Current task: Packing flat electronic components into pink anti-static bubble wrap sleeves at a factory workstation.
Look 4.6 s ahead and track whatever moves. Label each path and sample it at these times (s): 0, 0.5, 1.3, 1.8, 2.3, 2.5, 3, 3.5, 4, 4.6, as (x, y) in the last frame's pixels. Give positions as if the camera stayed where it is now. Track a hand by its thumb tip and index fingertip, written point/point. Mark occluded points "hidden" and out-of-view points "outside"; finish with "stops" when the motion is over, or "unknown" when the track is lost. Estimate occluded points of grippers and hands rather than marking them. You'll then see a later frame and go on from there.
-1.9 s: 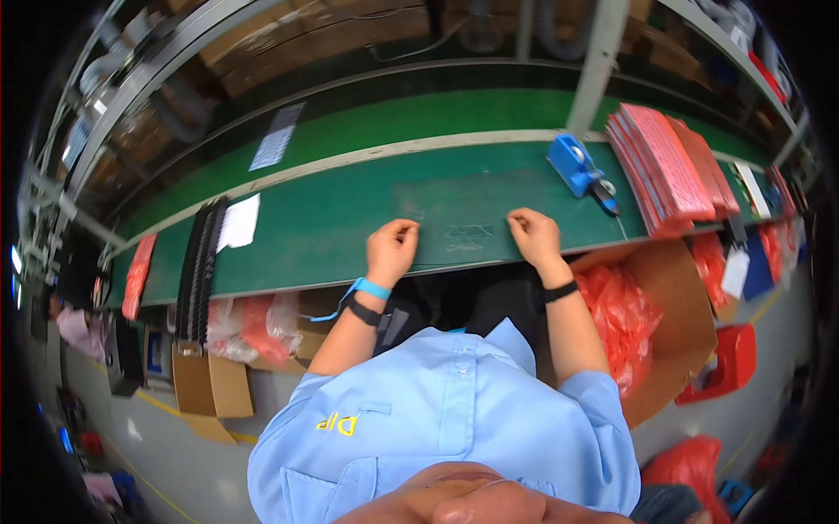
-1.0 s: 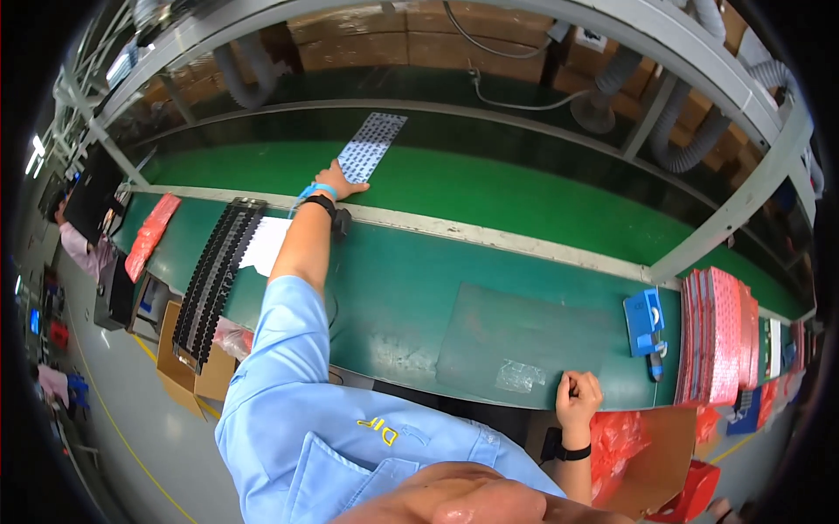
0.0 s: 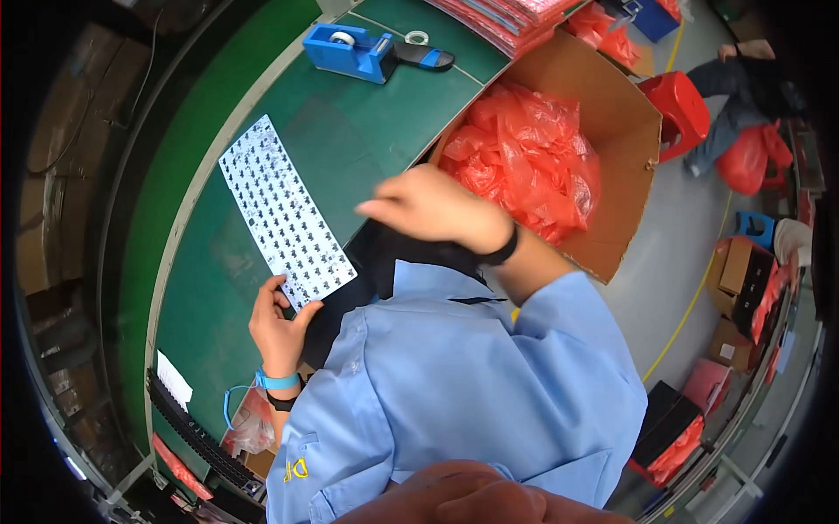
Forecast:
long pink bubble wrap strip: (522, 157) (521, 153) (354, 267) (283, 319) (307, 306) (293, 338) (270, 403) (238, 420) (217, 389) (259, 435)
left hand: (309, 305)/(281, 283) (275, 276)/(266, 263) (258, 326)/(250, 278) (163, 410)/(150, 392) (196, 449)/(180, 432) (181, 459)/(164, 449) (164, 501)/(153, 490) (193, 510)/(181, 494) (168, 440)/(157, 422) (179, 408)/(174, 394)
right hand: (370, 204)/(387, 204) (508, 174)/(513, 171) (366, 351)/(333, 319) (472, 194)/(469, 173) (559, 121)/(550, 102) (553, 133)/(547, 119) (351, 258)/(344, 254) (363, 308)/(357, 297) (375, 329)/(355, 322) (347, 379)/(345, 384)

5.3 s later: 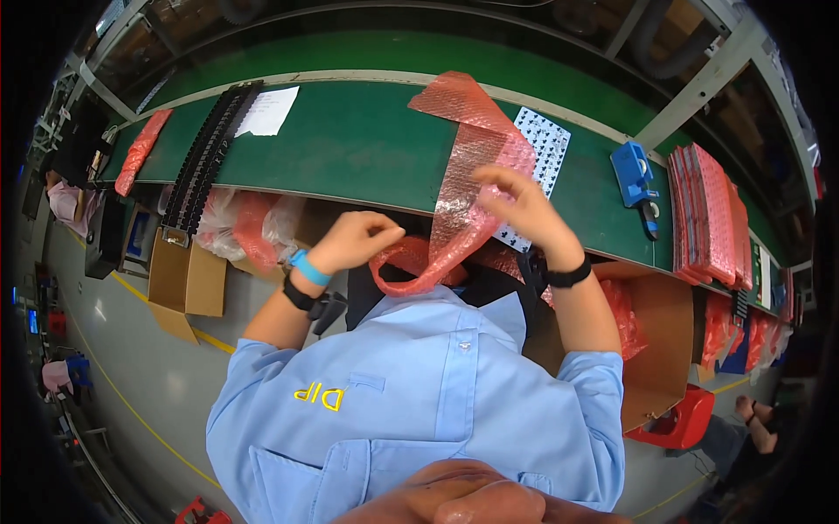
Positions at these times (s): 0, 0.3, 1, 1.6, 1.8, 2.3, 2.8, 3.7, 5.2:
long pink bubble wrap strip: (472, 177) (488, 179) (476, 188) (480, 176) (475, 174) (474, 175) (480, 168) (497, 209) (394, 137)
left hand: (401, 238)/(398, 240) (423, 289)/(424, 277) (436, 210)/(434, 183) (433, 197)/(428, 148) (439, 125)/(446, 86) (472, 114)/(470, 118) (488, 121)/(492, 121) (504, 179)/(507, 183) (336, 96)/(359, 95)
right hand: (487, 194)/(478, 171) (496, 247)/(485, 236) (461, 283)/(452, 268) (532, 118)/(516, 111) (520, 129)/(501, 122) (519, 149)/(516, 142) (507, 153)/(501, 154) (517, 175)/(517, 167) (516, 247)/(520, 198)

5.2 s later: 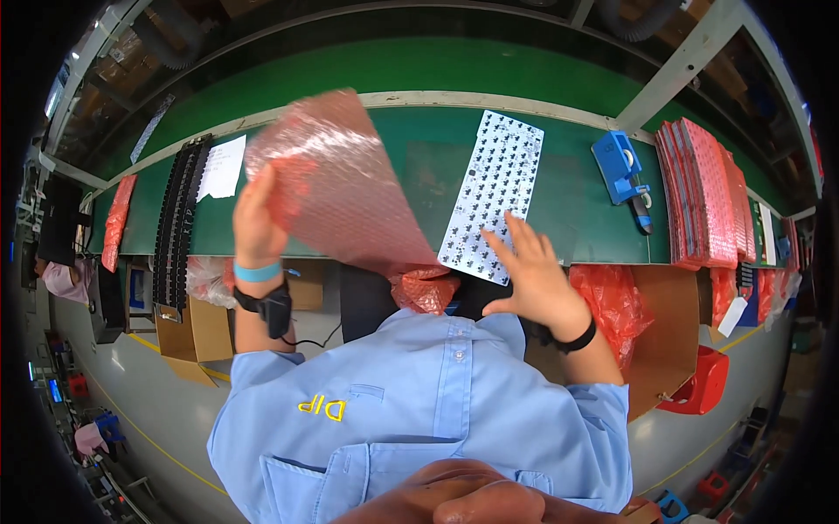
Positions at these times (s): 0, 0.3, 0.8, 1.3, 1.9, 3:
white keyboard circuit board: (494, 195) (524, 184) (438, 189) (435, 194) (425, 191) (621, 106)
long pink bubble wrap strip: (343, 190) (365, 186) (502, 157) (502, 155) (505, 163) (473, 251)
left hand: (270, 164)/(296, 152) (297, 143)/(325, 133) (398, 95)/(441, 101) (395, 91)/(444, 97) (422, 128)/(455, 118) (427, 288)/(427, 283)
right hand: (497, 276)/(493, 227) (531, 258)/(528, 229) (466, 291)/(446, 285) (460, 294)/(437, 287) (491, 293)/(479, 243) (734, 29)/outside

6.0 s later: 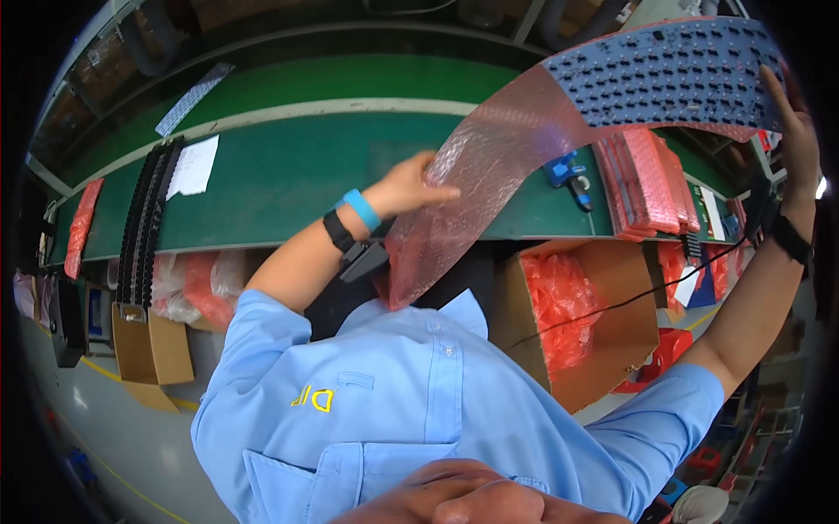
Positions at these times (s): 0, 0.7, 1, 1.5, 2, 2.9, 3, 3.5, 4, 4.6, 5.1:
white keyboard circuit board: (675, 79) (635, 76) (635, 115) (631, 115) (622, 75) (426, 186) stops
long pink bubble wrap strip: (485, 164) (471, 176) (466, 204) (463, 201) (479, 180) (431, 190) (430, 190) (426, 190) (430, 192) stops
left hand: (449, 189)/(442, 167) (390, 257)/(391, 254) (345, 289)/(348, 285) (341, 287)/(346, 280) (396, 263)/(399, 260) (407, 264)/(414, 255) (407, 269)/(414, 260) (404, 258)/(413, 255) (405, 263)/(412, 261) (399, 251)/(404, 269) (380, 264)/(365, 277)

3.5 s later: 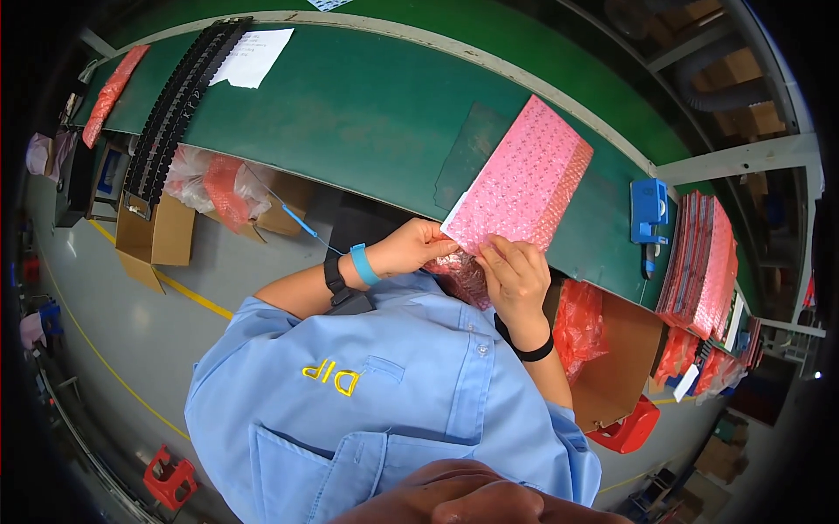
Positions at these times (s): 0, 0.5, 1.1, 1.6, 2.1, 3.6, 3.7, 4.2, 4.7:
long pink bubble wrap strip: (516, 186) (518, 188) (520, 187) (525, 190) (500, 272) (500, 272) (500, 272) (502, 273) (512, 280)
white keyboard circuit board: (329, 4) (329, 4) (329, 4) (329, 4) outside (533, 187) (527, 184) (517, 175) (500, 173)
left hand: (461, 245)/(471, 244) (459, 251)/(467, 250) (458, 234)/(454, 254) (434, 244)/(411, 248) (401, 30)/outside (451, 243)/(452, 226) (450, 242)/(450, 226) (452, 241)/(446, 228) (453, 244)/(454, 222)
right hand: (484, 257)/(487, 246) (481, 261)/(479, 247) (479, 260)/(477, 248) (481, 236)/(489, 216) (474, 236)/(482, 215) (546, 231)/(529, 203) (545, 233)/(528, 205) (551, 119)/(564, 104) (544, 127)/(556, 110)

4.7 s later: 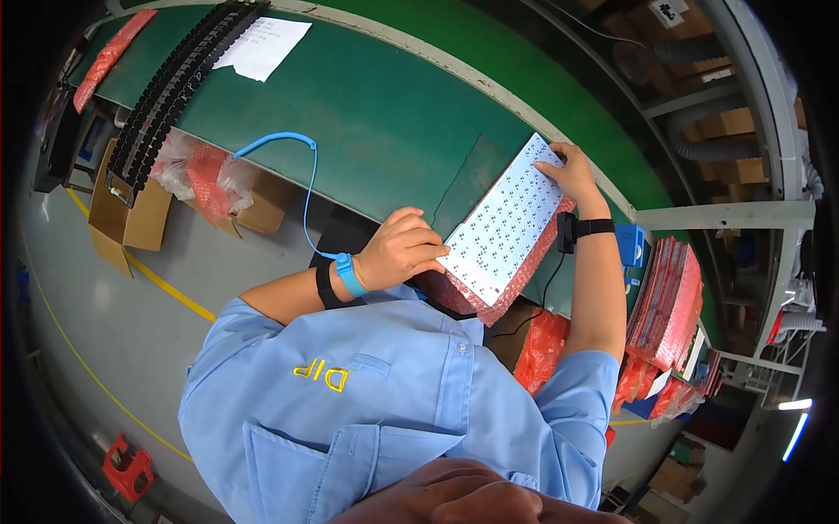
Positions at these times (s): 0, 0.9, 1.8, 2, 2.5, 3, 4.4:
white keyboard circuit board: hidden hidden (520, 219) (531, 215) (540, 208) (545, 206) (493, 204)
long pink bubble wrap strip: (492, 308) (469, 301) (515, 222) (508, 227) (512, 229) (502, 223) (500, 209)
white keyboard circuit board: (506, 220) (594, 283) hidden hidden hidden hidden hidden
left hand: (441, 270)/(444, 250) (453, 283)/(466, 257) (446, 276)/(451, 271) (434, 283)/(432, 277) (469, 301)/(477, 282) (452, 303)/(446, 293) (431, 276)/(432, 275)
right hand: (538, 163)/(551, 147) (673, 269)/(705, 237) (502, 271)/(497, 261) (511, 275)/(517, 267) (532, 255)/(538, 242) (540, 250)/(550, 239) (438, 270)/(467, 255)

